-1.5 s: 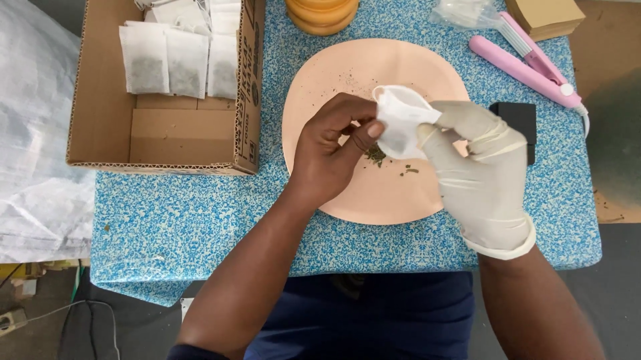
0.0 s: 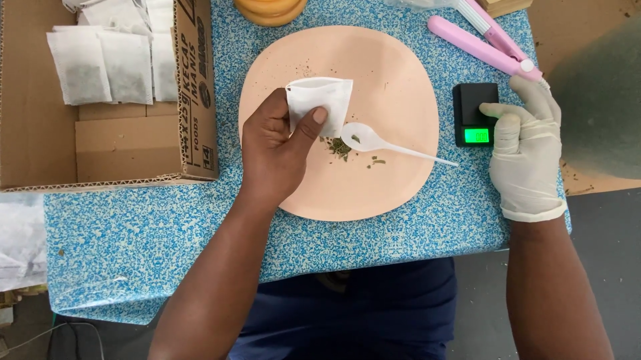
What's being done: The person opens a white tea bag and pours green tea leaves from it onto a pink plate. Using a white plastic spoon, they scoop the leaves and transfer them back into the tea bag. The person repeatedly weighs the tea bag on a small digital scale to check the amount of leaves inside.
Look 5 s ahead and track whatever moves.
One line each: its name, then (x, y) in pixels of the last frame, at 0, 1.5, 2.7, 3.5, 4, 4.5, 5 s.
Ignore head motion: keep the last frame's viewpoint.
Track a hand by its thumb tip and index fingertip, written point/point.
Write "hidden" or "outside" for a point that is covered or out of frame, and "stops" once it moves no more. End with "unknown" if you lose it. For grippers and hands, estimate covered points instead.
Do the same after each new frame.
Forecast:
white tea bag: (319, 106) (320, 106) (335, 117) (497, 87) (486, 94) stops
left hand: (321, 111)/(321, 95) (324, 110)/(324, 95) (336, 122)/(334, 110) (349, 135)/(347, 105) (348, 133)/(346, 107) stops
right hand: (510, 112)/(485, 105) (558, 124)/(526, 98) (475, 128)/(470, 112) (507, 102)/(538, 62) (509, 103)/(526, 67) (548, 85)/(555, 76) (558, 92)/(561, 75)

